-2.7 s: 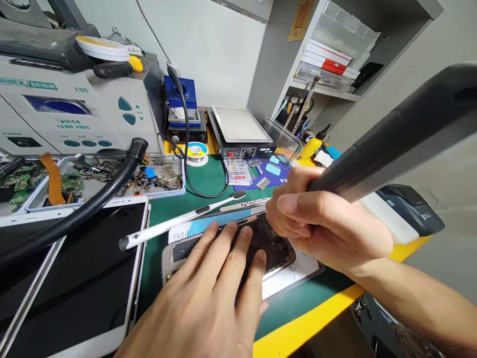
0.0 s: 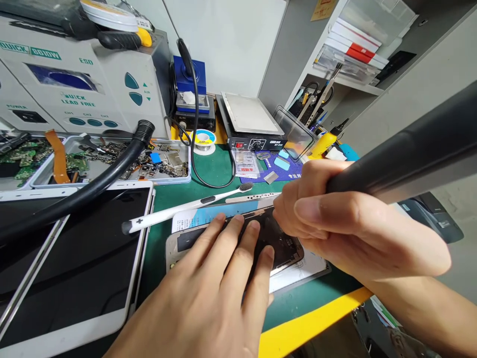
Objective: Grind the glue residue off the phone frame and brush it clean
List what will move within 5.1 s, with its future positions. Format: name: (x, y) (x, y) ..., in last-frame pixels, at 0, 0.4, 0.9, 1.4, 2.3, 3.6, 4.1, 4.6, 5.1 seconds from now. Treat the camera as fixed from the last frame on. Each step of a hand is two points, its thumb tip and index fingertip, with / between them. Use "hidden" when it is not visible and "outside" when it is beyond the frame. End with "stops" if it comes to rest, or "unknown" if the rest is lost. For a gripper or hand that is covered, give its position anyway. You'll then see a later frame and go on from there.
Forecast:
dark gray rotary grinding pen: (406, 151) hidden hidden (406, 150) (400, 137) (392, 167) (386, 163) (387, 170) (388, 166)
left hand: (288, 308)/(284, 251) (256, 285)/(273, 249) (283, 304)/(278, 249) (283, 302)/(277, 249) (257, 287)/(271, 253) (257, 288)/(274, 252) (288, 305)/(278, 249) unknown
right hand: (302, 210)/(337, 226) (293, 209)/(337, 224) (293, 207)/(336, 222) (292, 210)/(337, 219) (293, 204)/(339, 211) (291, 208)/(338, 220) (294, 210)/(341, 227) (296, 213)/(347, 228) (299, 213)/(353, 229)

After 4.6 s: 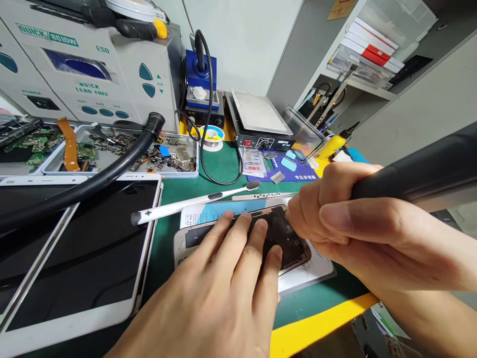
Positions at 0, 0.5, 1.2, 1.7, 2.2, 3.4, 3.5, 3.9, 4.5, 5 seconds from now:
dark gray rotary grinding pen: (421, 171) (422, 167) (418, 175) (419, 166) (418, 168) (419, 160) (420, 160) (417, 173) (421, 171) (420, 169)

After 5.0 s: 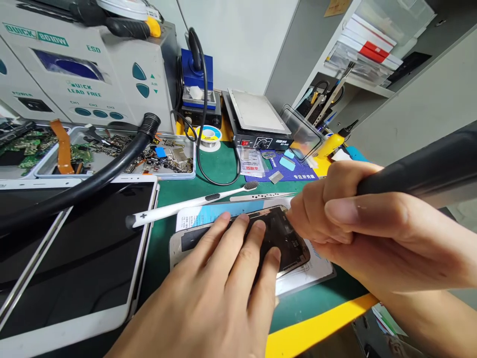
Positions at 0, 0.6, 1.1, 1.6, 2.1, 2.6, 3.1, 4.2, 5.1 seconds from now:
dark gray rotary grinding pen: (423, 170) (424, 173) (421, 179) (429, 180) (427, 184) (424, 189) (427, 191) (432, 160) hidden
left hand: (265, 287)/(276, 252) (263, 293)/(274, 258) (296, 307)/(287, 251) unknown
right hand: (316, 210)/(370, 228) (320, 211)/(372, 231) (317, 215)/(371, 227) (319, 213)/(381, 234) (319, 215)/(383, 236) (317, 220)/(377, 241) (319, 221)/(386, 240) (317, 208)/(373, 229) (312, 206)/(369, 229)

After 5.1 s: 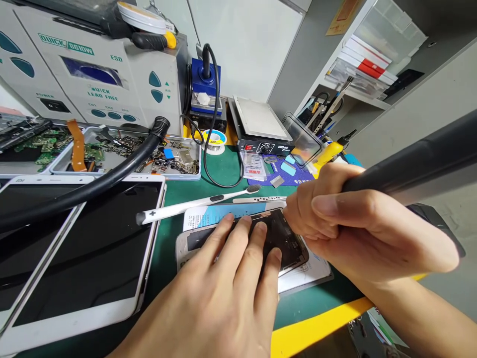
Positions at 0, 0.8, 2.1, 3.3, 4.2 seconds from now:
dark gray rotary grinding pen: (416, 163) (414, 167) (406, 162) (406, 159) (404, 164)
left hand: (277, 294)/(281, 253) (267, 285)/(280, 251) (266, 292)/(279, 254) (264, 285)/(275, 252) (261, 282)/(274, 252)

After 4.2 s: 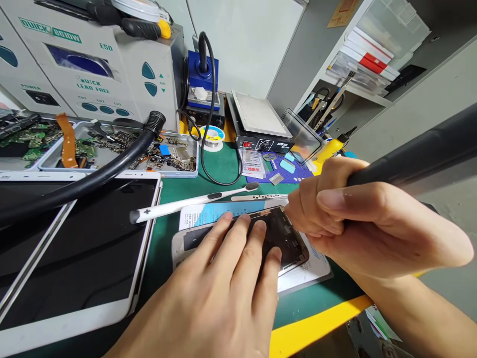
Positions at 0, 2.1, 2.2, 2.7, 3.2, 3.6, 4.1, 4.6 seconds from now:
dark gray rotary grinding pen: (417, 159) hidden (355, 168) (376, 172) (396, 171) (458, 153) (476, 145) outside

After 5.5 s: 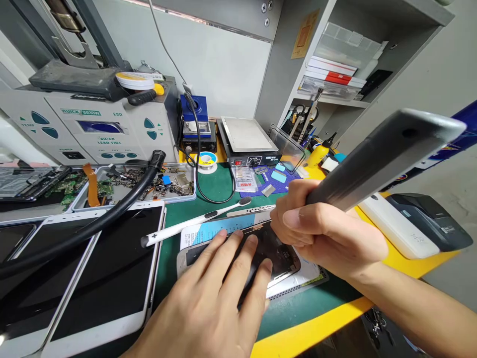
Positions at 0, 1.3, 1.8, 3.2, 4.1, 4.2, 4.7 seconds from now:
dark gray rotary grinding pen: (374, 163) (379, 170) (382, 175) (385, 172) (380, 176) (382, 179) (388, 178)
right hand: (286, 221)/(317, 230) (287, 227)/(316, 238) (285, 230)/(315, 241) (289, 233)/(325, 243) (285, 234)/(320, 244) stops

